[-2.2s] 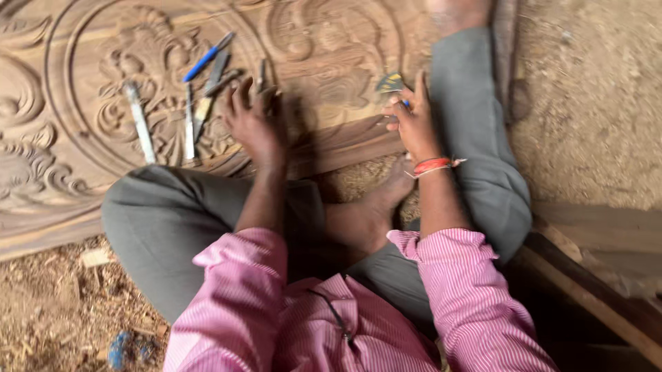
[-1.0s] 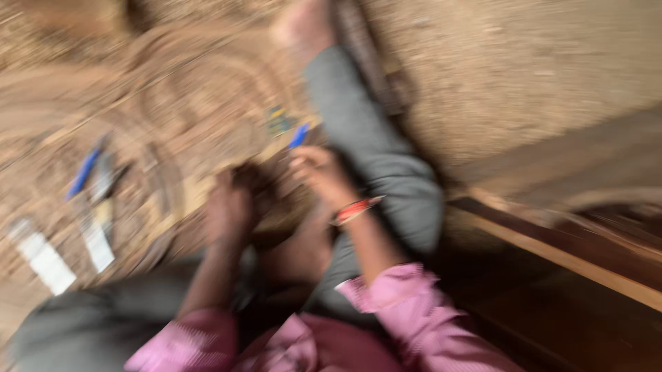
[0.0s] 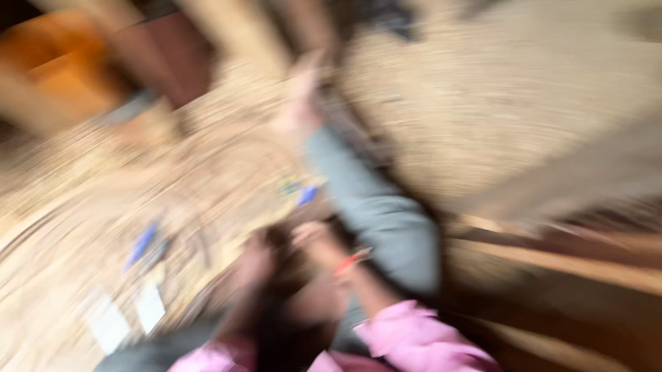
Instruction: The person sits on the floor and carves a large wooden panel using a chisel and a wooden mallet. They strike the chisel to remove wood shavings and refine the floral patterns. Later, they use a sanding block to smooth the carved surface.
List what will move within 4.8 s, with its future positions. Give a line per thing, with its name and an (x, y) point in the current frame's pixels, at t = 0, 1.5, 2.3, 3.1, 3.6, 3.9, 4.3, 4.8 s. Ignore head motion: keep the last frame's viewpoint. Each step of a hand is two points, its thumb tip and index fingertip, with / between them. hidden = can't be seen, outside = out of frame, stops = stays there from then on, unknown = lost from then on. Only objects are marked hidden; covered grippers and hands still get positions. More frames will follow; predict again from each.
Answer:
left hand: (267, 249)/(267, 244) (271, 263)/(280, 243) (271, 270)/(276, 244) (271, 268)/(276, 248) (270, 269)/(276, 246) (274, 268)/(273, 254) stops
right hand: (298, 236)/(293, 234) (312, 232)/(308, 226) stops

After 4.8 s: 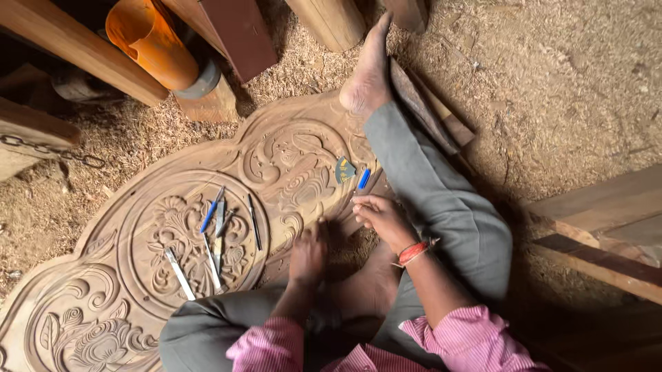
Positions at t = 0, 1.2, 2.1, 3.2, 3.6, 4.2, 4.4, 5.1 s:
small folded tan sandpaper: hidden hidden hidden hidden (324, 216) (326, 210) (326, 208) (312, 203)
left hand: (322, 238)/(316, 213) (343, 271)/(337, 258) (363, 290)/(360, 285) (369, 289)/(368, 279) (371, 293)/(369, 284) (372, 292)/(370, 284) (373, 293)/(370, 285) (366, 286)/(359, 268)
right hand: (355, 204)/(351, 198) (346, 207)/(343, 204) (311, 238)/(304, 237) (337, 221)/(340, 221) (321, 218)/(327, 219) (319, 208)/(320, 206) (326, 204)/(326, 203) (313, 202)/(315, 198)

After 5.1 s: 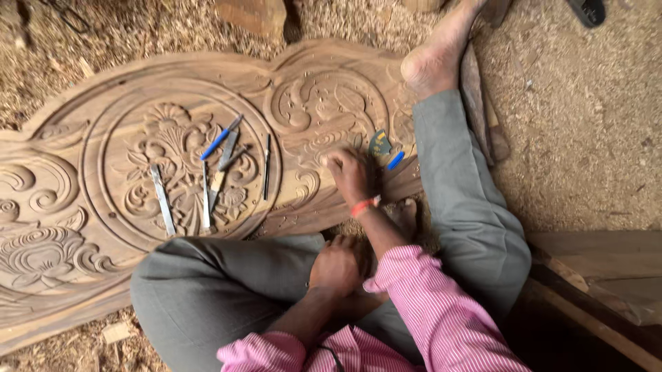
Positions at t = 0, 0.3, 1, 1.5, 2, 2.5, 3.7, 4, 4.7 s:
dark sandpaper piece with yellow print: (380, 143) (380, 143) (380, 143) (380, 143) (380, 143) (380, 143) (381, 131) (377, 134) (383, 125)
small folded tan sandpaper: (326, 161) (323, 148) (336, 135) (335, 161) (340, 135) (342, 147) (354, 140) (353, 151) (354, 147)
left hand: (358, 260)/(354, 241) (317, 181)/(278, 153) (299, 159)/(264, 139) stops
right hand: (327, 161)/(331, 157) (327, 148)/(330, 146) (338, 140)/(338, 140) (337, 159)/(341, 160) (343, 143)/(344, 141) (343, 146)/(348, 148) (350, 142)/(353, 141) (350, 149)/(356, 149) (357, 143)/(358, 141)

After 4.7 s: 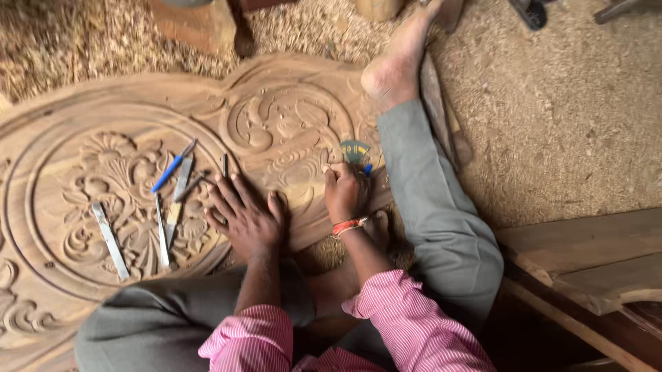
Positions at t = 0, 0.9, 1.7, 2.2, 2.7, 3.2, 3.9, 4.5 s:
small folded tan sandpaper: (326, 168) (295, 191) (267, 181) (276, 177) (281, 181) (265, 175) (295, 190) (290, 176)
left hand: (270, 189)/(229, 171) (244, 192)/(210, 182) (230, 193)/(192, 188) (227, 192)/(187, 188) (223, 195)/(184, 191) (232, 193)/(192, 187) (227, 195)/(188, 190) (227, 195)/(187, 192)
right hand: (328, 164)/(329, 162) (301, 191)/(307, 188) (273, 182)/(276, 178) (284, 181)/(286, 177) (277, 179)/(279, 176) (270, 175)/(272, 167) (295, 188)/(300, 185) (292, 182)/(299, 178)

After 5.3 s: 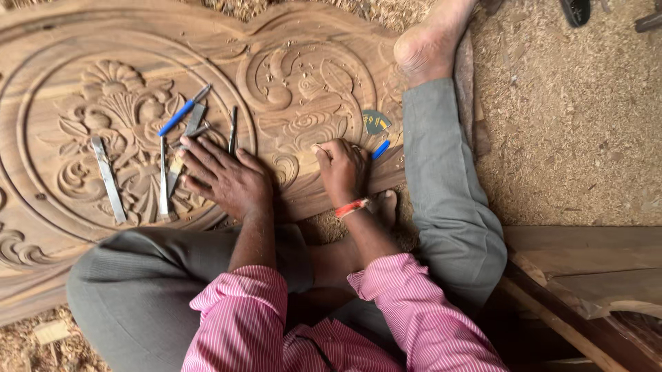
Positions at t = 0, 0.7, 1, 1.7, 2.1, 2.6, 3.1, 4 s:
small folded tan sandpaper: (316, 148) hidden hidden (327, 127) (326, 113) (333, 114) (329, 107) (334, 116)
right hand: (318, 147)/(324, 147) (310, 132)/(306, 127) (305, 132)/(301, 129) (330, 129)/(336, 126) (330, 117)/(335, 116) (331, 113)/(338, 109) (332, 106)/(337, 107) (335, 117)/(340, 117)

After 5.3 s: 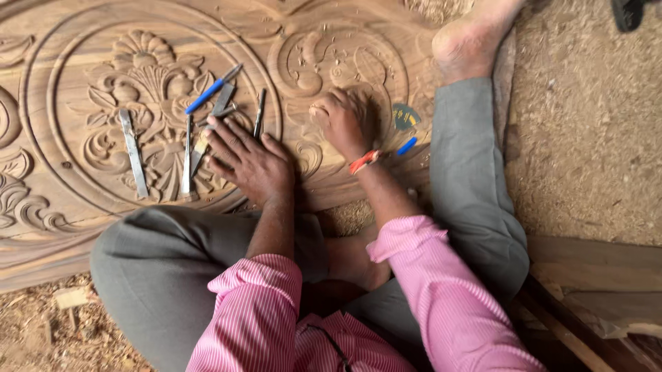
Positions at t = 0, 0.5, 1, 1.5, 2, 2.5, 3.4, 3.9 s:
small folded tan sandpaper: (314, 111) (299, 112) (306, 114) (298, 118) (288, 111) (283, 111) (312, 114) (315, 131)
right hand: (314, 111)/(320, 108) (300, 113)/(309, 109) (299, 112)/(312, 109) (297, 118)/(307, 117) (290, 115)/(299, 110) (287, 114)/(297, 110) (310, 115)/(323, 114) (316, 131)/(325, 127)

